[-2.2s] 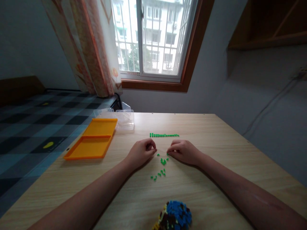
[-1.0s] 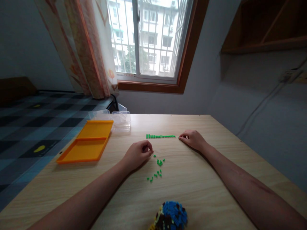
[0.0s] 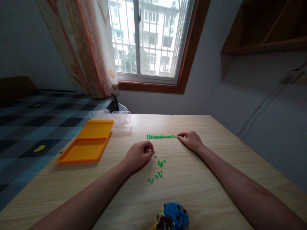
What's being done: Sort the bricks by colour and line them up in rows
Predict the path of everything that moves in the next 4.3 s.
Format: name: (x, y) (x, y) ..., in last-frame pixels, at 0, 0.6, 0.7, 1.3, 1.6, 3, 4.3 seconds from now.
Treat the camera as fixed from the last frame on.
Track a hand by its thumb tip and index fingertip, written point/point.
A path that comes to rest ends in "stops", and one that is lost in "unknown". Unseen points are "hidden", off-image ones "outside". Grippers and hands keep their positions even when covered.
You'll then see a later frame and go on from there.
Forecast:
small green brick: (164, 160) (164, 160) (164, 160) (164, 160) (164, 161) (178, 136) (179, 137)
left hand: (153, 152)/(152, 153) (153, 152)/(151, 154) (153, 152)/(152, 153) (153, 153)/(152, 154) (152, 155)/(156, 154) (154, 157)/(157, 157) (156, 156)/(154, 156)
right hand: (179, 137)/(177, 137) (179, 137)/(177, 137) (179, 137)/(178, 137) (171, 146)/(169, 147) (167, 160)/(162, 161) (180, 136)/(179, 137) (162, 157)/(161, 160)

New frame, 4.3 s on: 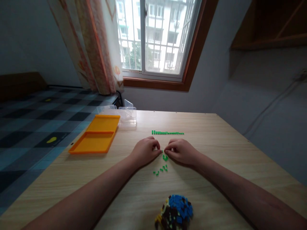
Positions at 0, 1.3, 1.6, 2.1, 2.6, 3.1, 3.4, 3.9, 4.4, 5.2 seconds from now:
small green brick: (163, 151) (185, 133) stops
small green brick: hidden hidden hidden hidden hidden (166, 157) (166, 156) (171, 153) (171, 151) (187, 129)
left hand: (160, 151)/(159, 151) (158, 149)/(160, 151) (157, 150)/(160, 151) (157, 149)/(160, 151) (156, 149)/(160, 151) (159, 153)/(163, 155) (159, 154)/(165, 156) (159, 153)/(161, 154) (158, 152)/(160, 152) (156, 152)/(158, 154)
right hand: (167, 152)/(165, 155) (186, 133)/(185, 134) (187, 133)/(185, 134) (187, 133)/(185, 134) (186, 133)/(185, 134) (181, 138)/(179, 139) (172, 158)/(167, 158) (173, 152)/(171, 154) (173, 151)/(172, 152) (188, 130)/(187, 131)

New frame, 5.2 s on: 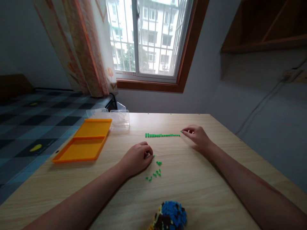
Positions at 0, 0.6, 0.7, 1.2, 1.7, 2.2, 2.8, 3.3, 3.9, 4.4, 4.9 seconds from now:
small green brick: (153, 157) (154, 155) (154, 156) (154, 156) (154, 156) (155, 156) (183, 133) (182, 134) stops
left hand: (150, 156)/(152, 158) (150, 155)/(153, 158) (150, 155)/(153, 158) (150, 155)/(153, 158) (148, 152)/(151, 154) (147, 148)/(151, 148) (147, 149)/(150, 147) (148, 150)/(151, 148) (149, 151)/(152, 149) (150, 159)/(156, 160) (155, 162)/(159, 162)
right hand: (182, 132)/(181, 133) (183, 135)/(181, 136) (182, 135)/(181, 136) (182, 135)/(181, 136) (171, 140)/(170, 141) (156, 157)/(155, 157) (185, 133)/(184, 134) (184, 134)/(183, 136) (184, 135)/(183, 135) (165, 161)/(162, 161) (164, 164)/(161, 166)

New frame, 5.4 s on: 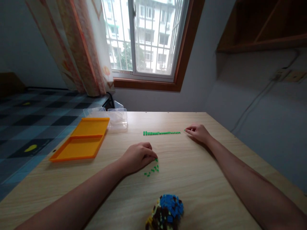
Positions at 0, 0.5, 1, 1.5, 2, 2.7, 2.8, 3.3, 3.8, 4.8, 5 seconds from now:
small green brick: (156, 159) (155, 159) (156, 158) (156, 158) (156, 156) (182, 129) (184, 130) (183, 132) stops
left hand: (154, 158)/(157, 159) (153, 157)/(155, 159) (152, 157)/(155, 159) (153, 157)/(154, 159) (149, 148)/(150, 149) stops
right hand: (186, 130)/(185, 131) (182, 132)/(182, 133) (182, 132)/(182, 132) (183, 131)/(183, 131) (160, 156)/(155, 157) (182, 129)/(181, 130) (186, 129)/(185, 130) (184, 132)/(183, 133) (184, 132)/(183, 132) (159, 163)/(158, 163) (159, 160)/(157, 162)

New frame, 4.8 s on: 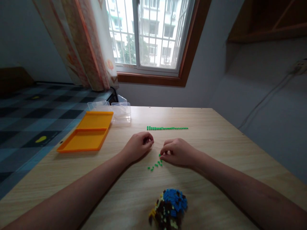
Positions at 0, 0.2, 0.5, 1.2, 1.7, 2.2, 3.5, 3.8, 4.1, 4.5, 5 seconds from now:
small green brick: (160, 156) (160, 154) (186, 123) (190, 127) stops
small green brick: hidden hidden hidden hidden hidden hidden hidden (159, 160) (158, 159) (156, 153) (156, 152)
left hand: (152, 142)/(153, 143) (152, 142)/(152, 143) (152, 142)/(152, 143) (152, 142)/(152, 145) (153, 142)/(152, 144) (153, 144)/(153, 145) (157, 157)/(152, 156) (159, 159)/(153, 157) (157, 158)/(152, 156) (155, 153)/(154, 151) (155, 151)/(156, 152)
right hand: (162, 157)/(161, 157) (163, 155)/(160, 156) (186, 124)/(186, 126) (190, 128)/(189, 129) (190, 127)/(189, 128) (191, 125)/(192, 129) (165, 159)/(162, 160) (164, 162)/(161, 162) (164, 161)/(162, 162) (165, 165)/(161, 166) (166, 166)/(161, 166)

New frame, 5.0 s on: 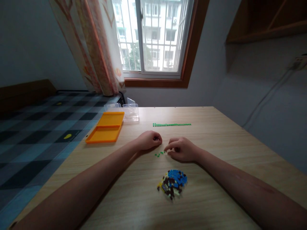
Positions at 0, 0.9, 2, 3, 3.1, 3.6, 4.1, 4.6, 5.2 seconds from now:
small green brick: (165, 152) (165, 152) (170, 145) (167, 144) stops
small green brick: hidden hidden (158, 156) (158, 156) (158, 156) (158, 156) (158, 156) (160, 155) (160, 148)
left hand: (160, 143)/(161, 144) (161, 142)/(161, 142) (160, 142)/(162, 142) (162, 144)/(165, 145) (163, 144)/(166, 145) (162, 149)/(162, 148) (160, 154)/(159, 151) (159, 156)/(158, 152) (159, 149)/(157, 147)
right hand: (170, 154)/(166, 154) (169, 156)/(166, 157) (173, 146)/(170, 147) (170, 144)/(168, 146) (171, 145)/(168, 145) (169, 150)/(166, 151) (170, 151)/(169, 151) (171, 153)/(170, 155) (172, 148)/(173, 152)

